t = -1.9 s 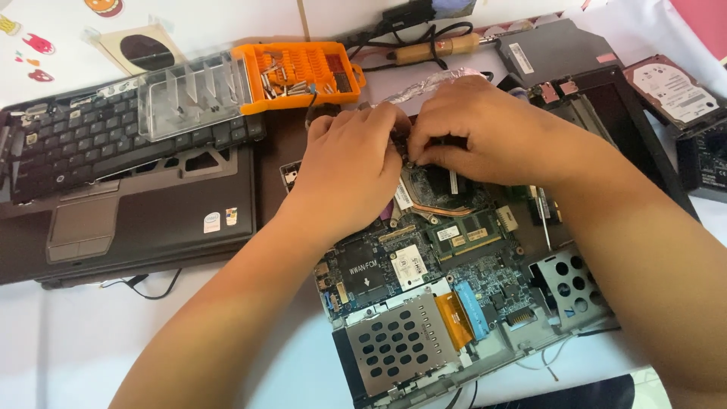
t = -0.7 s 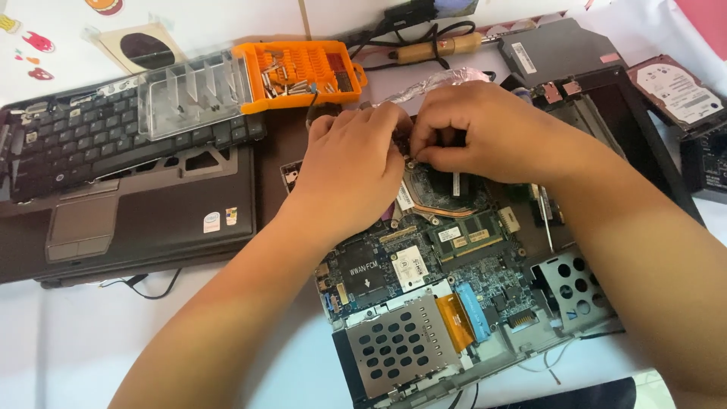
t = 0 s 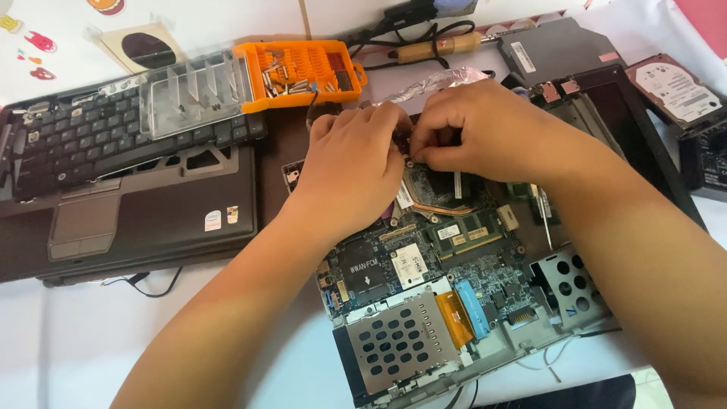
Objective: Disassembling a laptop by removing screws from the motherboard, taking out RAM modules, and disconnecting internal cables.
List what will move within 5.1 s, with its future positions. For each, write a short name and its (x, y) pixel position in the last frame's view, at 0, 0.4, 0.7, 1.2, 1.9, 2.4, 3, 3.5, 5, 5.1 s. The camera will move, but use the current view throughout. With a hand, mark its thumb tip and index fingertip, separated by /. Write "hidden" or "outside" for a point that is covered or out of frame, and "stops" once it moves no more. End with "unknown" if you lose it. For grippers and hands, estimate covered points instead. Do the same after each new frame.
left hand: (386, 148)/(398, 138) (387, 148)/(397, 138) (387, 148)/(396, 138) (385, 149)/(395, 138) (380, 140)/(407, 137) (368, 141)/(409, 124) (385, 147)/(410, 134) (383, 147)/(408, 143) stops

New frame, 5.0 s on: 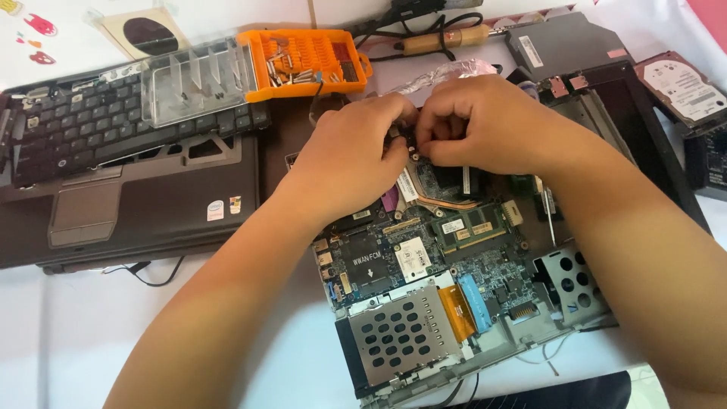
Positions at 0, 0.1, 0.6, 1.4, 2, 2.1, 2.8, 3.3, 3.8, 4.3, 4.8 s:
left hand: (394, 141)/(409, 132) (393, 141)/(408, 135) (392, 142)/(406, 137) (395, 139)/(410, 133) (397, 140)/(412, 132) (397, 141)/(411, 131) (384, 180)/(392, 139) (350, 194)/(341, 115) (351, 192)/(357, 137) (353, 186)/(361, 156) (352, 178)/(364, 162)
right hand: (430, 152)/(429, 155) (429, 151)/(425, 153) (426, 151)/(422, 154) (429, 151)/(424, 149) (427, 149)/(420, 147) (428, 150)/(423, 147) (425, 149)/(423, 154) (421, 149)/(420, 154) (514, 62)/(505, 68) (538, 128)/(587, 154) (578, 100)/(578, 140)

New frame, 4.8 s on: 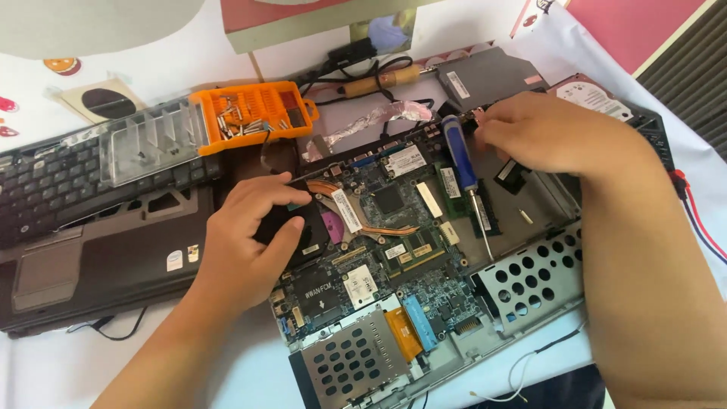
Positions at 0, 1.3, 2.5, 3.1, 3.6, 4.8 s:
blue-handled screwdriver: (468, 183) (468, 183) (507, 156) (468, 141) stops
green RAM module: (451, 186) (451, 186) (451, 186) (481, 198) (467, 217) (463, 229)
right hand: (489, 129)/(497, 163) (487, 86)/(496, 93) (477, 143)/(528, 154) (471, 187)/(487, 186) (480, 225)/(476, 192) (470, 185)/(452, 172)

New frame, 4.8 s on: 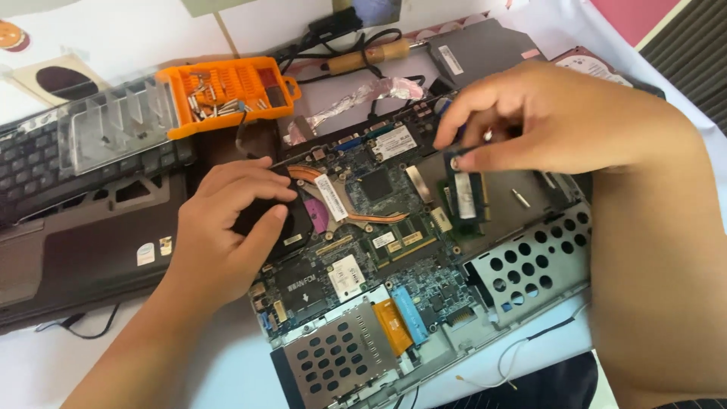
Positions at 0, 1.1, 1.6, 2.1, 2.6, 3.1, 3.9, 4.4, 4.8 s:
dark blue RAM module: (467, 190) (386, 223) (342, 194) (353, 205) (348, 200) (355, 182) (377, 264) (366, 241) (360, 247)
green RAM module: (452, 210) (452, 210) (459, 208) (424, 193) (375, 206) (356, 216) (379, 265) (368, 242) (362, 248)
left hand: (280, 205)/(292, 196) (350, 251)/(363, 204) (334, 237)/(330, 158) (356, 253)/(353, 187) (351, 253)/(351, 195) (340, 245)/(357, 203) (383, 314)/(371, 211) (369, 279)/(352, 195) (375, 300)/(352, 199)
right hand: (462, 167)/(443, 154) (425, 200)/(405, 210) (475, 227)/(468, 189) (425, 188)/(423, 166) (369, 206)/(364, 171) (352, 223)/(350, 185) (370, 254)/(357, 231) (359, 252)/(338, 233) (364, 252)/(345, 230)

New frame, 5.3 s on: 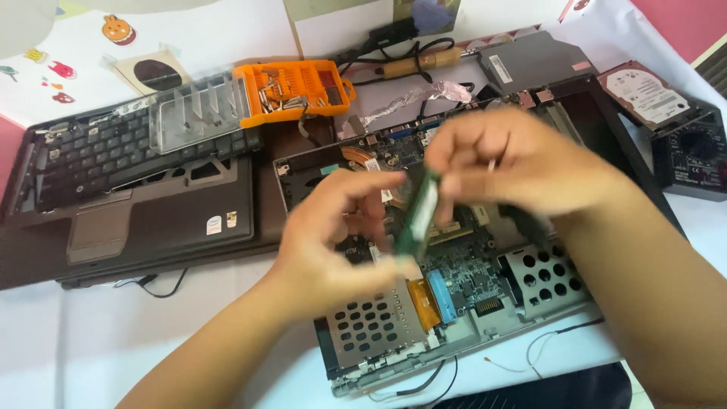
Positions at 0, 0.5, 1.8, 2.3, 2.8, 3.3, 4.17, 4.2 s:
blue-handled screwdriver: (539, 147) (539, 147) (539, 147) (539, 147) (539, 147) (539, 147) (552, 123) (557, 121)
green RAM module: (419, 214) (392, 128) (377, 98) stops
black laptop speaker with wire: (525, 224) (535, 163) (535, 116) (626, 73) (564, 41) (510, 51) (526, 57) (526, 57)
left hand: (415, 273)/(399, 181) (361, 156)/(361, 134) (366, 265)/(372, 246) (349, 267)/(360, 251) (345, 269)/(359, 253) (347, 271)/(359, 253) (283, 217)/(274, 191) (285, 219)/(272, 191)
right hand: (439, 194)/(434, 193) (489, 89)/(451, 115) (554, 37)/(522, 72) (647, 27)/(638, 31) (622, 10)/(598, 9) (540, 50)/(554, 4) (547, 95)/(550, 108) (554, 90)/(562, 112)

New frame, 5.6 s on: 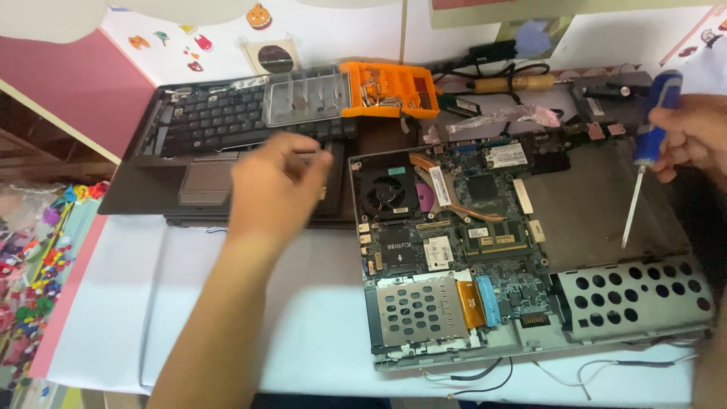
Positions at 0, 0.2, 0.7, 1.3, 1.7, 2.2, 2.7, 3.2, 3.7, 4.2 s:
blue-handled screwdriver: (645, 155) (636, 155) (626, 157) (625, 156) (628, 157) (625, 157) (622, 157) (618, 159) (645, 169) (575, 219)
left hand: (327, 157)/(317, 151) (280, 112)/(286, 107) (282, 101)/(291, 119) (295, 107)/(315, 116) (311, 77)/(307, 90) (367, 147)/(372, 158) (347, 133)/(352, 139) (312, 99)/(308, 108) (417, 216)/(423, 225) (416, 222)/(421, 224)
right hand: (646, 111)/(650, 133) (645, 118)/(636, 145) (631, 121)/(629, 131) (630, 121)/(627, 137) (633, 123)/(629, 130) (632, 124)/(626, 131) (629, 122)/(624, 127) (627, 127)/(628, 135) (726, 181)/(697, 145) (635, 221)/(607, 186)

